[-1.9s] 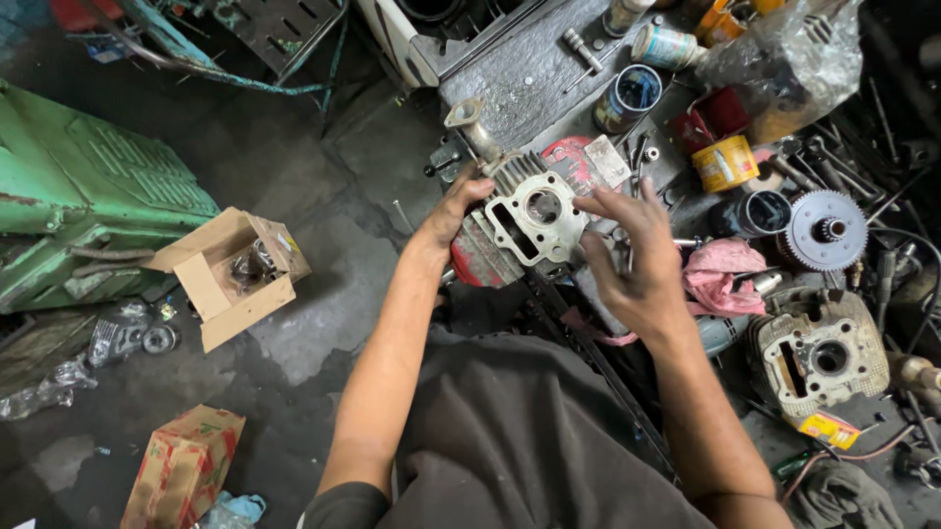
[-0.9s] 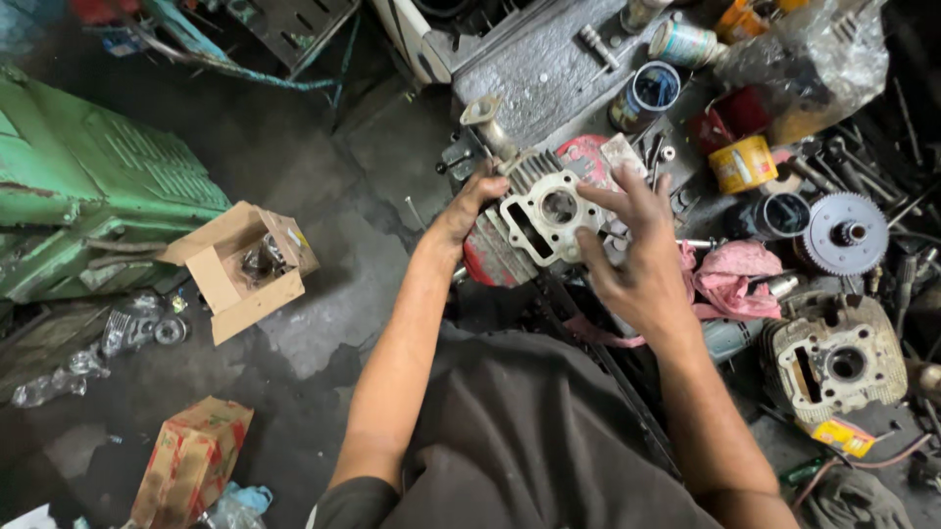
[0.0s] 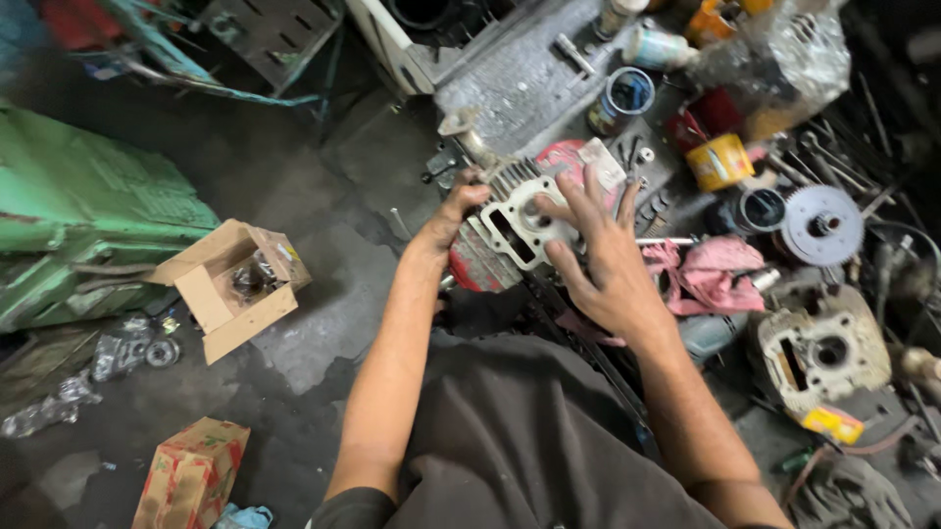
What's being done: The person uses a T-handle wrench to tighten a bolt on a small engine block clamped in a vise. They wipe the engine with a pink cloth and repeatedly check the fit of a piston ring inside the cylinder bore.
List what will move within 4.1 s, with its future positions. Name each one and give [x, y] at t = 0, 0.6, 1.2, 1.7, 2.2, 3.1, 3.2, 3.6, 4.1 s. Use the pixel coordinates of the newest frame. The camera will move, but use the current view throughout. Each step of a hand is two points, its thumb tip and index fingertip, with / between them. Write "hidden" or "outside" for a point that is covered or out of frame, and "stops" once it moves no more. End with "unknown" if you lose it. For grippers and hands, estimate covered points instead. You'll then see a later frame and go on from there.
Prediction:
right hand: [549, 244]/[565, 181] [577, 245]/[593, 191] [557, 259]/[572, 188] [545, 260]/[545, 194] [573, 260]/[579, 208] [538, 267]/[549, 204] [545, 259]/[560, 199] [561, 245]/[568, 190] [549, 250]/[556, 198]

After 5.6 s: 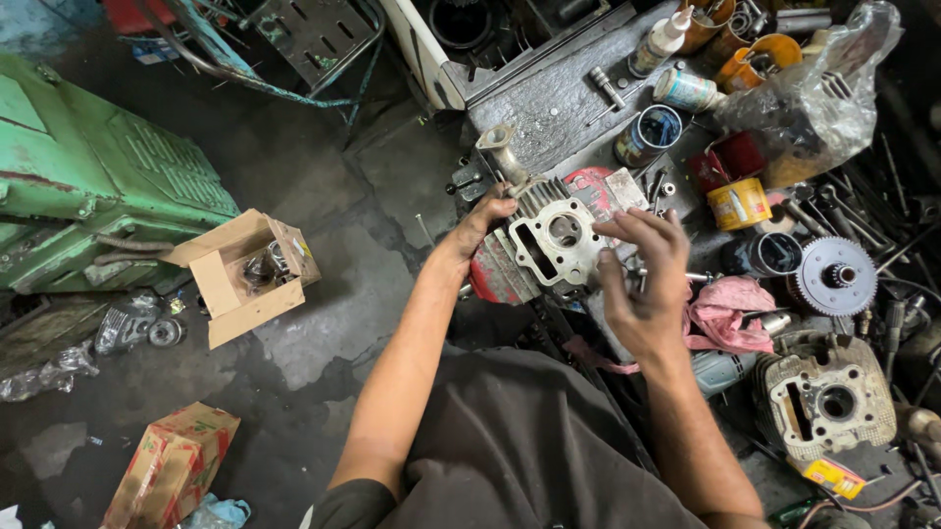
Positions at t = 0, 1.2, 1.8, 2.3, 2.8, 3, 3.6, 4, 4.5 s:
right hand: [603, 251]/[620, 214] [610, 257]/[639, 205] [614, 256]/[631, 219] [587, 266]/[628, 206] [595, 264]/[619, 221] [569, 282]/[580, 224] [555, 283]/[560, 226] [571, 281]/[575, 222] [578, 273]/[580, 226]

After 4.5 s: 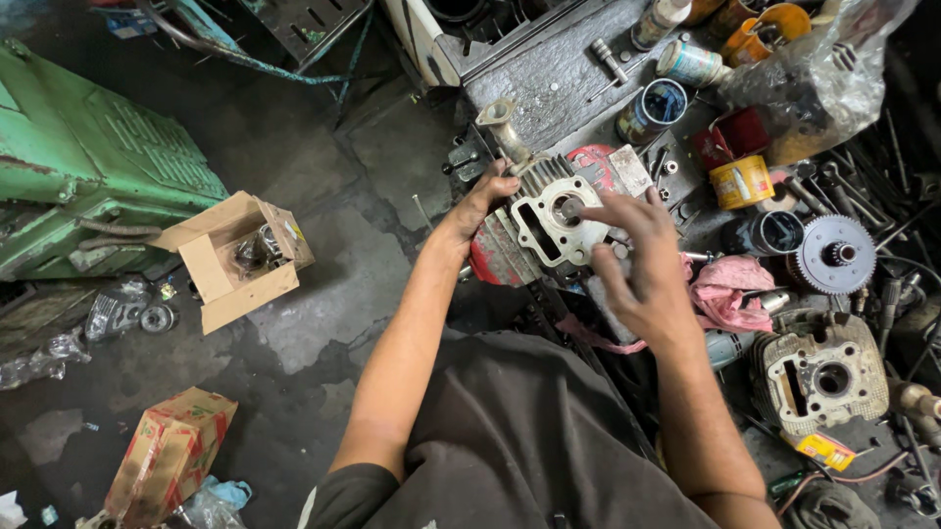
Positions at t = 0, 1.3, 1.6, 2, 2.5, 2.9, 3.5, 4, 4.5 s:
right hand: [583, 252]/[586, 204] [582, 238]/[596, 196] [574, 241]/[586, 191] [560, 262]/[561, 209] [567, 260]/[572, 216] [551, 275]/[565, 211] [588, 252]/[601, 202] [616, 241]/[630, 222] [627, 235]/[665, 199]

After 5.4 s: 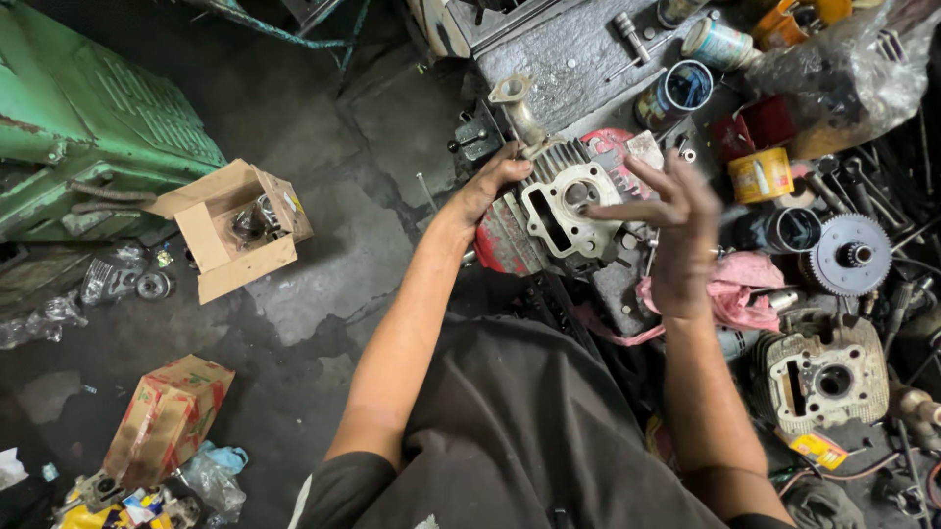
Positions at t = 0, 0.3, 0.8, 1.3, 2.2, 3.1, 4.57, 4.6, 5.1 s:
metal T-handle wrench: [718, 250] [718, 250] [718, 250] [718, 250] [718, 250] [718, 250] [796, 272] [810, 277] [718, 282]
left hand: [523, 169]/[527, 141] [523, 169]/[532, 136] [523, 168]/[541, 137] [522, 165]/[540, 139] [523, 163]/[538, 137] [499, 171]/[503, 152] [434, 182]/[434, 173] [436, 180]/[436, 171] [538, 203]/[520, 152]
right hand: [711, 266]/[672, 163] [634, 215]/[608, 173] [627, 225]/[611, 163] [665, 225]/[648, 160] [602, 231]/[603, 169] [813, 192]/[824, 160] [795, 309]/[787, 304] [819, 324]/[811, 319] [700, 334]/[711, 301]

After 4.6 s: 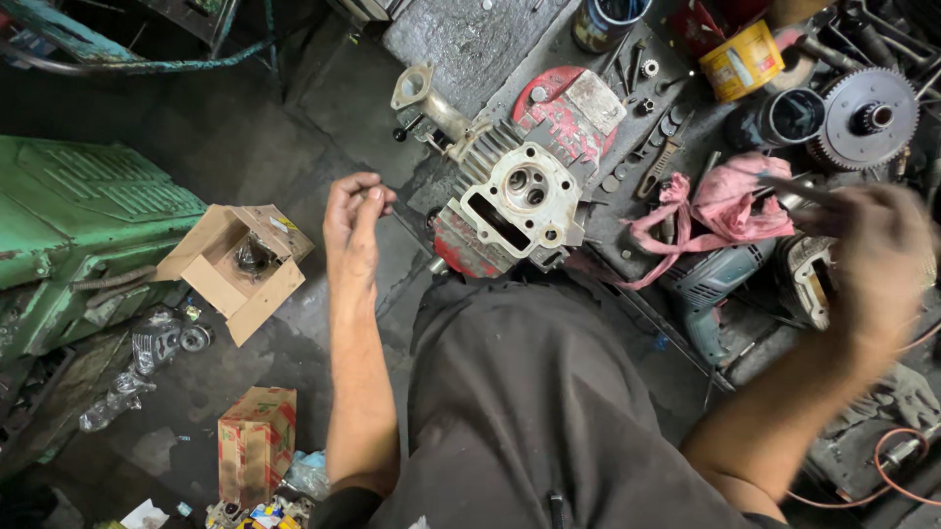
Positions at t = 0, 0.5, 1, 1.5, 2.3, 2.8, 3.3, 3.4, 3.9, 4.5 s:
metal T-handle wrench: [806, 193] [681, 259] [594, 260] [585, 244] [580, 204] [573, 198] [600, 213] [628, 216] [581, 209] [660, 204]
left hand: [378, 191]/[377, 179] [487, 187]/[456, 129] [492, 189]/[476, 126] [495, 196]/[490, 150] [493, 191]/[426, 142] [537, 308]/[521, 307] [694, 108]/[661, 9] [755, 127]/[735, 87] [566, 311]/[544, 330] [664, 125]/[658, 39]
right hand: [839, 213]/[829, 207] [696, 283]/[700, 243] [593, 272]/[585, 211] [617, 234]/[554, 216] [646, 191]/[619, 172] [595, 252]/[541, 197] [590, 195]/[560, 195] [601, 177]/[570, 182] [631, 247]/[582, 181] [629, 234]/[622, 230]

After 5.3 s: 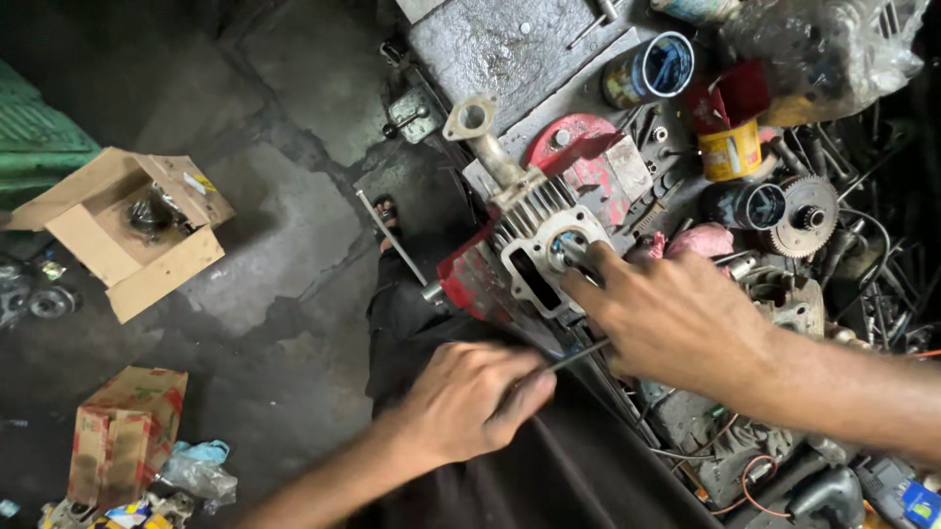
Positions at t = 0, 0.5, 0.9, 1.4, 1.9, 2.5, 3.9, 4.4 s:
metal T-handle wrench: [591, 273] [638, 301] [617, 288] [587, 268] [647, 303] [720, 284] [656, 252] [656, 252]
small steel engine valve: hidden hidden hidden hidden hidden hidden [691, 219] [694, 266]
left hand: [559, 380]/[542, 376] [764, 221]/[741, 153] [716, 295]/[602, 287] [565, 400]/[552, 316] [753, 278]/[700, 251] [327, 186]/[330, 184] [414, 224]/[403, 213] [305, 289]/[296, 289]
right hand: [630, 351]/[576, 264] [634, 282]/[614, 282] [749, 314]/[742, 284] [627, 357]/[600, 291] [638, 261]/[613, 263] [701, 328]/[688, 334] [700, 228]/[734, 215] [690, 269]/[716, 270]

